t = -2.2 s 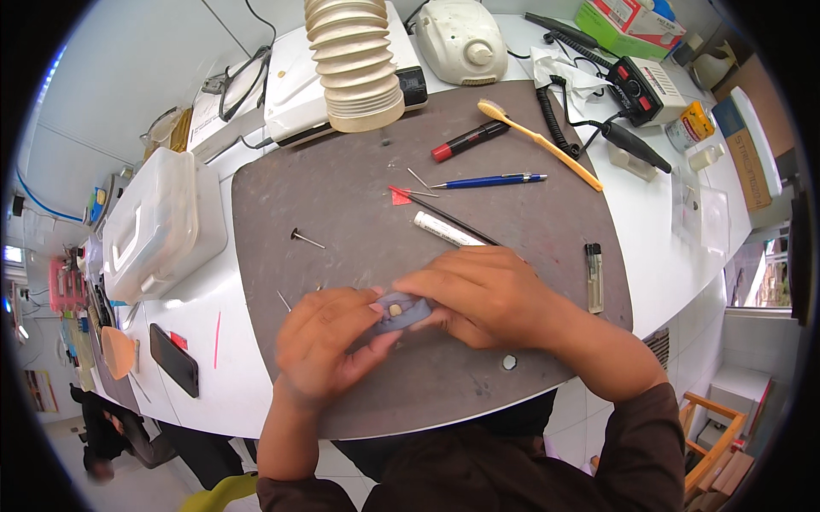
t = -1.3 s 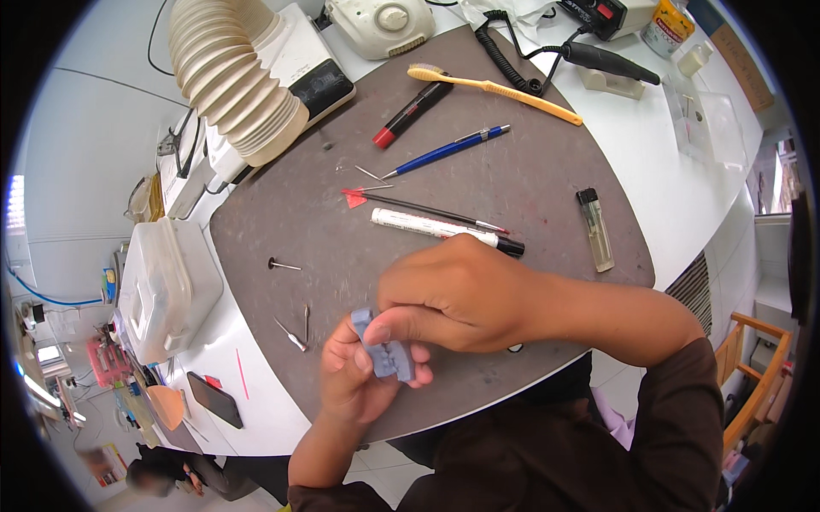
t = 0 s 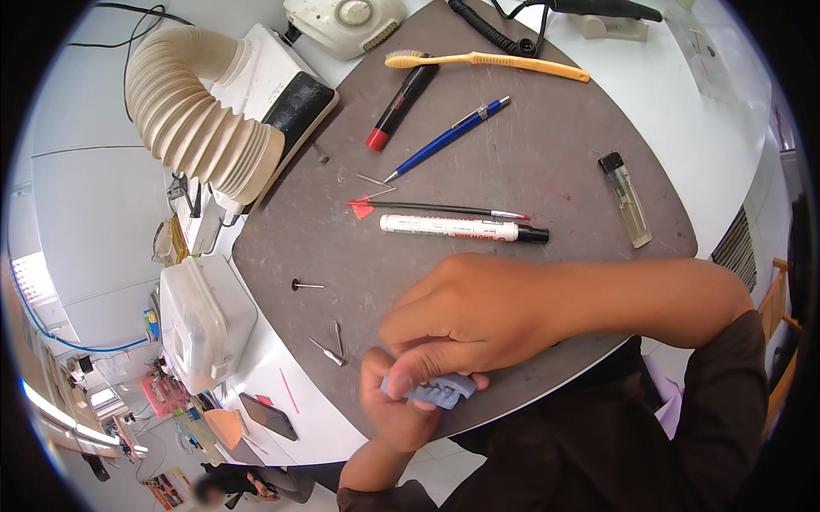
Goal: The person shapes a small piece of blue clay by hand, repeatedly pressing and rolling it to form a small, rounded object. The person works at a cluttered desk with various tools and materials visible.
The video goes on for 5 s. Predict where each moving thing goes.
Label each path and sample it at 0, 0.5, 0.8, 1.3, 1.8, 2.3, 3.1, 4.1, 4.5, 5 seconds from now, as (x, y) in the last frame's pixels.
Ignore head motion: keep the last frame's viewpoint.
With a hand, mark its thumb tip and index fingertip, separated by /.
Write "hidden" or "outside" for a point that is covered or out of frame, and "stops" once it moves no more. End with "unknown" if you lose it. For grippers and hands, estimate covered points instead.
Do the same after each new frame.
blue dental model with crown socket: (423, 394) (433, 407) (439, 414) (418, 411) (430, 415) (421, 399) (399, 377) (390, 317) (377, 303) (400, 317)
blue opposing dental model: (450, 385) (456, 400) (459, 409) (442, 414) (452, 414) (453, 402) (426, 384) (416, 307) (408, 229) (389, 255)
small ivory dental crown: hidden hidden hidden hidden hidden hidden (420, 369) (388, 306) (378, 286) (408, 300)
left hand: (422, 398)/(405, 361) (445, 394)/(432, 382) (430, 405)/(437, 351) (392, 411)/(457, 351) (412, 409)/(455, 344) (417, 406)/(439, 350) (378, 367)/(412, 357) (410, 328)/(396, 302) (358, 306)/(381, 282) (413, 331)/(405, 300)
right hand: (394, 388)/(431, 363) (418, 434)/(419, 378) (405, 404)/(429, 365) (397, 384)/(441, 367) (397, 393)/(450, 373) (406, 394)/(441, 368) (441, 396)/(397, 348) (422, 315)/(394, 294) (418, 245)/(407, 211) (424, 306)/(402, 292)

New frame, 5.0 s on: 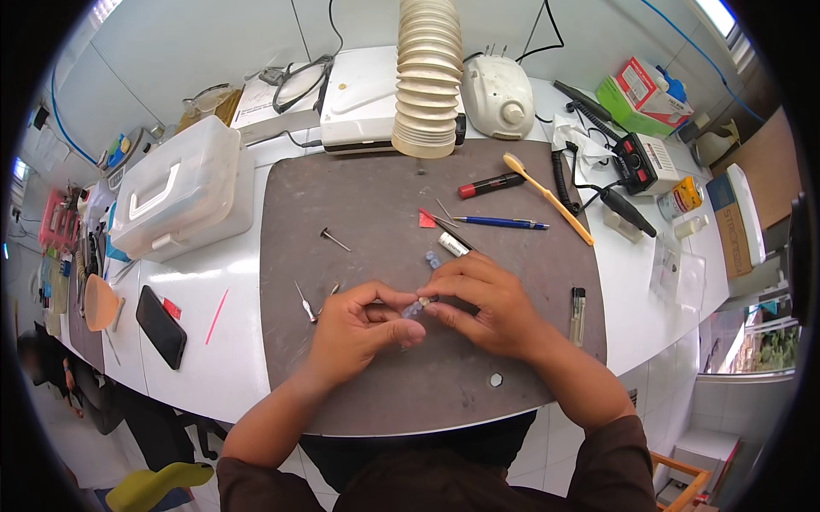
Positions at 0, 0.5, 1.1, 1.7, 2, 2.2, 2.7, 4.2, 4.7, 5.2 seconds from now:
blue dental model with crown socket: (411, 308) (404, 291) (394, 284) (394, 284) (394, 284) (393, 288) (413, 305) (400, 294) (409, 297) (414, 294)
blue opposing dental model: (433, 261) (433, 261) (433, 261) (433, 261) (433, 261) (433, 261) (433, 261) (449, 293) (424, 314) (426, 305)
small ivory dental crown: (423, 301) (431, 301) (431, 299) (431, 296) (431, 295) (434, 292) (422, 303) (406, 293) (421, 295) (425, 292)
left hand: (414, 324)/(412, 301) (405, 301)/(400, 279) (405, 320)/(406, 307) (403, 308)/(396, 288) (390, 293)/(385, 269) (381, 297)/(378, 282) (399, 323)/(402, 313) (398, 308)/(402, 283) (399, 314)/(410, 287) (407, 325)/(410, 285)
right hand: (432, 311)/(427, 292) (435, 313)/(434, 291) (425, 330)/(432, 321) (428, 322)/(425, 300) (436, 307)/(434, 291) (441, 304)/(441, 291) (434, 315)/(435, 305) (442, 313)/(439, 268) (430, 327)/(435, 298) (429, 317)/(441, 291)

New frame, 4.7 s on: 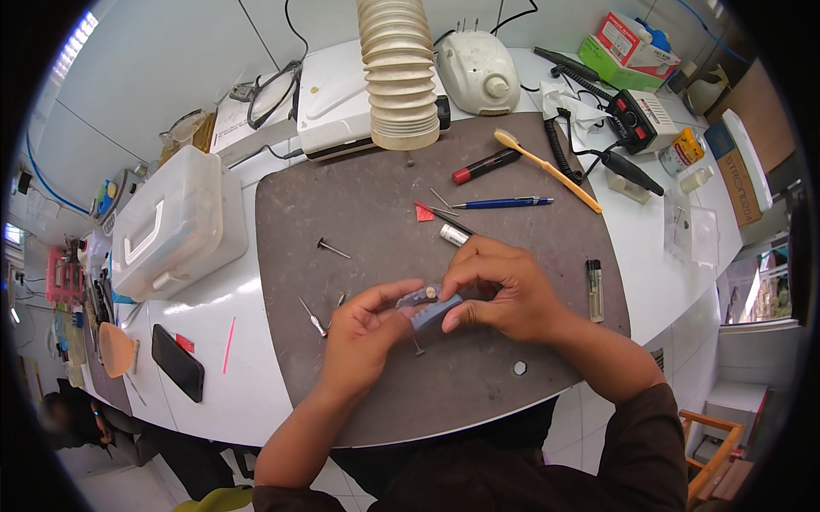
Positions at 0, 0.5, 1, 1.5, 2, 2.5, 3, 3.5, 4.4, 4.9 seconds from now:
left hand: (410, 315)/(418, 284) (419, 327)/(417, 284) (426, 340)/(418, 303) (419, 327)/(417, 291) (418, 327)/(428, 302) (419, 327)/(427, 304) (423, 331)/(419, 301) (425, 333)/(416, 300) (423, 327)/(415, 294) (418, 324)/(428, 299)
right hand: (444, 325)/(444, 295) (441, 316)/(450, 285) (445, 329)/(439, 289) (445, 322)/(428, 284) (445, 321)/(432, 285) (446, 318)/(433, 285) (454, 317)/(426, 287) (447, 322)/(429, 286) (448, 321)/(431, 282) (446, 322)/(432, 274)

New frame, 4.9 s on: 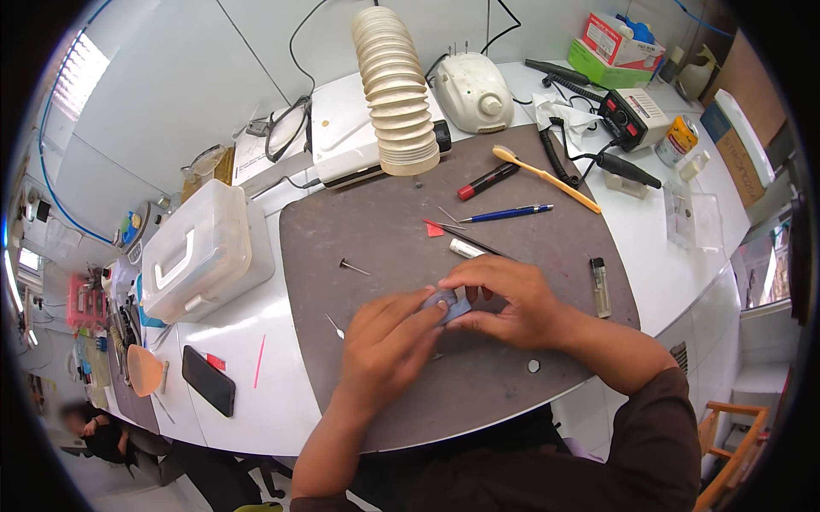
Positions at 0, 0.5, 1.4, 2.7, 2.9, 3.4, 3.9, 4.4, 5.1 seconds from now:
blue dental model with crown socket: (438, 300) (380, 254) (253, 389) (260, 364) (261, 364) (294, 375) (308, 382) (322, 377) (321, 378)
blue opposing dental model: (455, 310) (391, 255) (258, 385) (265, 360) (265, 361) (300, 371) (315, 379) (330, 376) (330, 378)
left hand: (432, 330)/(439, 306) (387, 283)/(372, 257) (259, 403)/(252, 384) (271, 376)/(264, 358) (274, 370)/(266, 354) (308, 381)/(295, 367) (324, 393)/(303, 380) (338, 393)/(316, 377) (334, 398)/(315, 380)
right hand: (457, 326)/(441, 283) (458, 305)/(441, 249) (455, 277)/(447, 261) unknown

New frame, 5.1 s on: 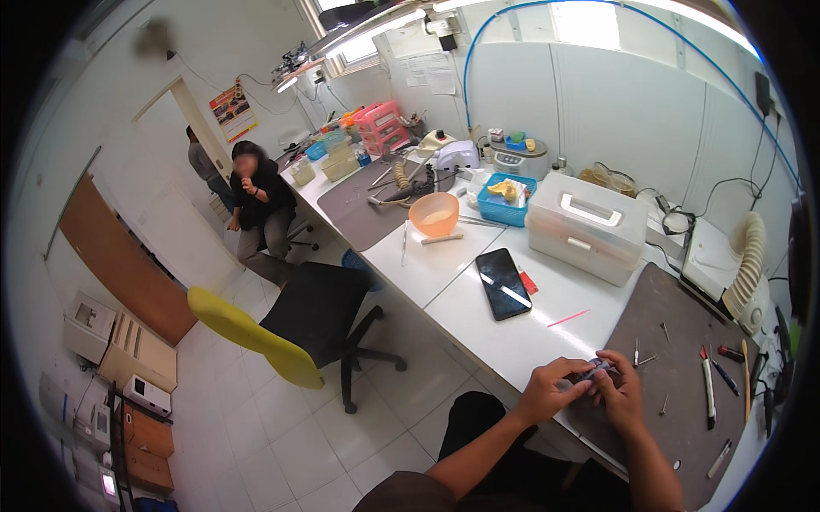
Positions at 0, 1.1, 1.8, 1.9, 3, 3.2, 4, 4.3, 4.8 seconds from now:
blue dental model with crown socket: (593, 367) (590, 374) (595, 377) (595, 376) (595, 377) (595, 378) (620, 356) (619, 357) (617, 364)
blue opposing dental model: (598, 372) (592, 378) (600, 379) (600, 379) (600, 380) (600, 380) (625, 360) (623, 361) (622, 368)
left hand: (584, 386)/(589, 364) (580, 389)/(585, 370) (584, 390)/(591, 371) (584, 390)/(591, 370) (582, 391)/(593, 371) (582, 390)/(593, 370) (528, 348)/(521, 321) (235, 351)/(230, 323) (475, 362)/(483, 338)
right hand: (597, 372)/(597, 356) (597, 380)/(596, 367) (594, 381)/(597, 368) (595, 380)/(597, 368) (596, 380)/(598, 369) (595, 381)/(597, 369) (621, 349)/(618, 352) (619, 352)/(615, 354) (620, 359)/(617, 359)

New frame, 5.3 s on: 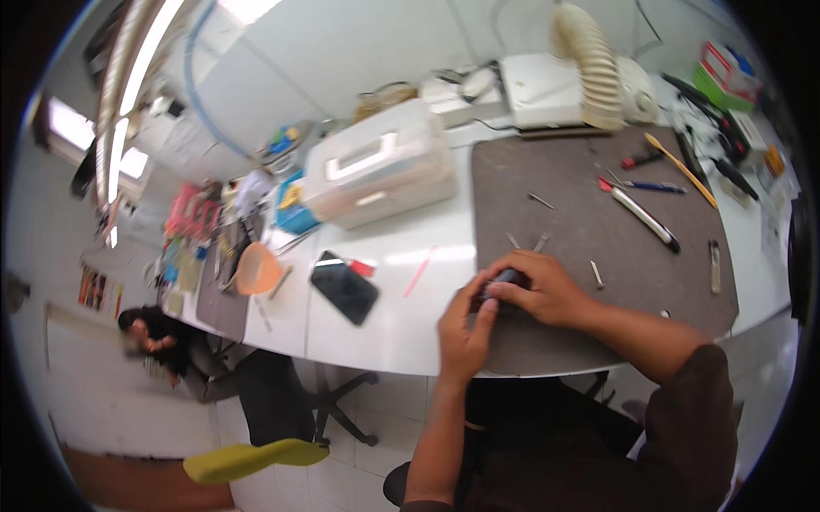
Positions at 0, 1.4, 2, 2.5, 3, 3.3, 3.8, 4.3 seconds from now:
blue dental model with crown socket: (501, 278) (490, 289) stops
blue opposing dental model: (505, 282) (497, 290) (495, 289) (491, 298) (490, 298) (490, 296) stops
left hand: (493, 297)/(484, 272) (482, 305)/(474, 294) (488, 301)/(478, 282) (483, 306)/(474, 288) (480, 305)/(459, 282) (481, 304)/(469, 282) stops
right hand: (495, 289)/(492, 277) (493, 296)/(489, 281) (500, 300)/(488, 269) (503, 300)/(487, 276) (501, 304)/(490, 276) (500, 303)/(489, 273) (496, 302)/(487, 268) (491, 297)/(489, 275)

